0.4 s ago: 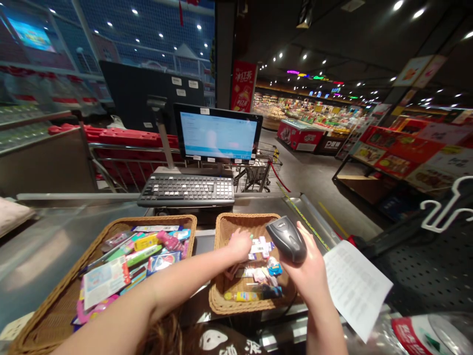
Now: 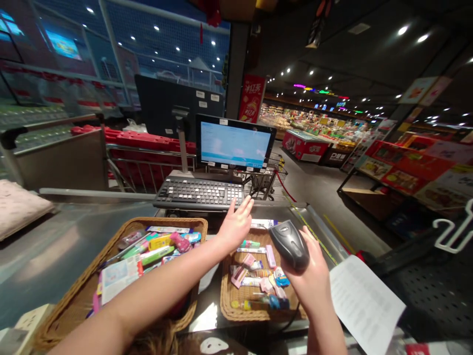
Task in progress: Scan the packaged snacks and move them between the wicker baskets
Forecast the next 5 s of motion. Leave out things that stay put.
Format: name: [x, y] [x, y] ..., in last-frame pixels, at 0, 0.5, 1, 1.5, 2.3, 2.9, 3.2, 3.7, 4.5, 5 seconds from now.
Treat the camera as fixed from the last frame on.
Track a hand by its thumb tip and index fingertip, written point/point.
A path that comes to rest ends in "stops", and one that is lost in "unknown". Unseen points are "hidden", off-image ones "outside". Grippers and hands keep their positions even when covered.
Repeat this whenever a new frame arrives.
black handheld barcode scanner: [289, 246] [248, 247] [218, 252] [205, 256] [198, 253] [197, 253] [209, 255] [263, 254] [295, 250] [294, 249]
white and blue candy stick pack: [264, 224] [232, 204] [208, 206] [196, 208] [157, 225] [169, 230] stops
left hand: [247, 222]/[249, 222] [208, 209]/[214, 206] [177, 214]/[183, 209] [159, 219]/[168, 212] [135, 246]/[135, 243] [133, 260]/[128, 255] [164, 254]/[160, 245] [226, 257]/[222, 243] [249, 285]/[257, 264] unknown
right hand: [286, 256]/[291, 234] [248, 260]/[247, 234] [220, 266]/[214, 244] [210, 270]/[203, 248] [205, 267]/[196, 248] [203, 268]/[194, 249] [214, 271]/[207, 249] [261, 267]/[264, 245] [292, 261]/[298, 242] [291, 260]/[298, 240]

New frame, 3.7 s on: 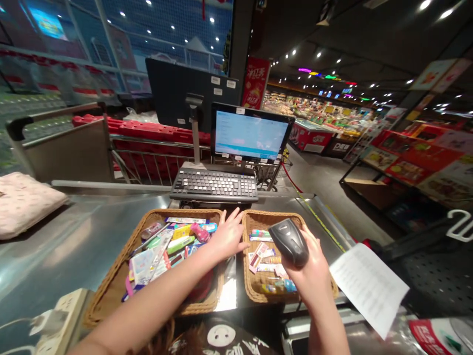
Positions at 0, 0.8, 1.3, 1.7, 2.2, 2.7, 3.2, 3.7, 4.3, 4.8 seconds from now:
black handheld barcode scanner: [289, 243] [318, 239] [316, 238] [321, 238] [315, 233] [291, 233] [246, 242] [224, 251] [222, 248] [226, 246]
long pink snack pack: [257, 257] hidden hidden hidden [270, 239] [249, 212] [205, 207] [178, 214] [175, 231] [177, 261]
left hand: [248, 245]/[243, 233] [265, 270]/[271, 251] unknown
right hand: [288, 254]/[289, 234] [315, 249]/[320, 232] [314, 248]/[320, 230] [318, 247]/[323, 231] [312, 243]/[317, 226] [289, 242]/[291, 220] [250, 255]/[243, 232] [227, 263]/[220, 241] [227, 262]/[220, 241] [231, 262]/[224, 238]

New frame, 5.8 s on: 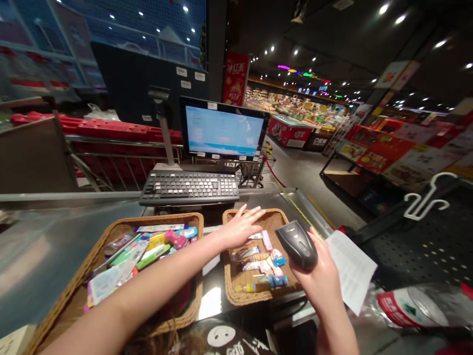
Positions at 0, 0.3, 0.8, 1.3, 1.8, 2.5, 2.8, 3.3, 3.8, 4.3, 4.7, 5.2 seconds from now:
black handheld barcode scanner: [296, 246] [313, 246] [315, 242] [313, 243] [294, 241] [233, 248] [213, 255] [210, 260] [209, 259] [227, 258] [277, 253] [324, 258]
small pale pink candy box: [267, 241] [267, 241] [267, 241] [267, 241] [256, 220] [186, 206] [165, 211] [161, 217] [171, 251] [183, 256] stops
left hand: [253, 241]/[261, 233] [272, 239]/[275, 240] [268, 238]/[274, 239] [265, 242]/[267, 236] [248, 222]/[247, 218] [170, 211]/[174, 205] [148, 216]/[152, 210] [145, 225]/[146, 218] [158, 260]/[160, 249] [180, 264]/[187, 250] [231, 255]/[235, 232] [287, 266]/[283, 247]
right hand: [293, 256]/[299, 236] [309, 255]/[315, 236] [312, 251]/[317, 233] [312, 251]/[314, 235] [293, 251]/[296, 230] [238, 262]/[229, 238] [223, 270]/[209, 246] [219, 274]/[207, 252] [217, 274]/[206, 252] [233, 274]/[225, 251] [274, 266]/[277, 243] [318, 267]/[325, 248]

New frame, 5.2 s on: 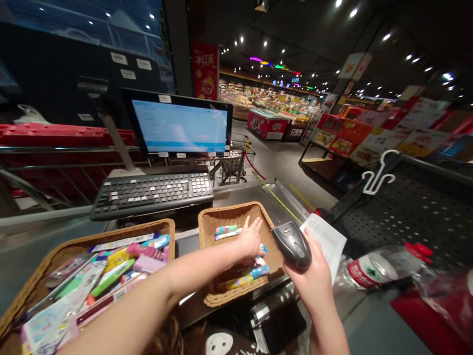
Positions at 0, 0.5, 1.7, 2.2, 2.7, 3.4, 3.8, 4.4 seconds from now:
black handheld barcode scanner: [292, 246] [297, 242] [282, 235] [250, 237] [189, 260] [146, 278] [129, 286] [102, 302]
egg-shaped chocolate candy: [262, 249] hidden [247, 231] [205, 202] [124, 216] [45, 251] [26, 281] [42, 312]
left hand: [266, 257]/[262, 239] [264, 253]/[265, 241] [242, 223]/[244, 224] [190, 198]/[195, 204] [102, 212]/[115, 216] [9, 255]/[32, 258] outside/[6, 291] [4, 319]/[23, 320]
right hand: [286, 256]/[292, 236] [292, 251]/[297, 233] [280, 246]/[283, 227] [247, 249]/[248, 223] [190, 273]/[180, 249] [151, 290]/[137, 268] [137, 300]/[118, 279] [111, 319]/[92, 294]

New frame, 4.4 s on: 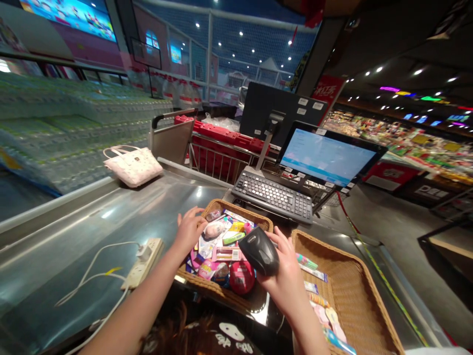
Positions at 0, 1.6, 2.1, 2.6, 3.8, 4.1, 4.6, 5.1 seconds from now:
black handheld barcode scanner: [259, 251] [412, 320] [418, 321] [415, 319] [336, 271] [321, 268] [307, 266] [299, 266]
egg-shaped chocolate candy: [214, 230] [215, 251] stops
pink and white wrapped lollipop: [334, 322] hidden hidden [343, 301] [302, 211] [292, 206] [279, 203] [268, 206]
right hand: [260, 266]/[258, 242] [403, 328]/[419, 306] [406, 327]/[422, 307] [402, 321]/[420, 304] [332, 283]/[335, 257] [321, 281]/[321, 255] [308, 277]/[307, 253] [301, 281]/[299, 255]

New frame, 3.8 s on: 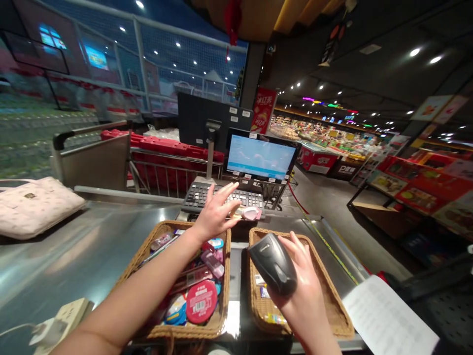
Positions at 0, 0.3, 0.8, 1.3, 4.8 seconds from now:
black handheld barcode scanner: [273, 263] [261, 265] [249, 268] [244, 271] [339, 281]
pink and white wrapped lollipop: [248, 213] [237, 211] [223, 211] [214, 217] [191, 232]
left hand: [239, 216]/[240, 205] [227, 214]/[228, 203] [215, 214]/[217, 204] [204, 221]/[205, 211] unknown
right hand: [272, 276]/[270, 250] [263, 278]/[259, 252] [252, 279]/[247, 255] [247, 285]/[242, 260] [339, 294]/[342, 270]

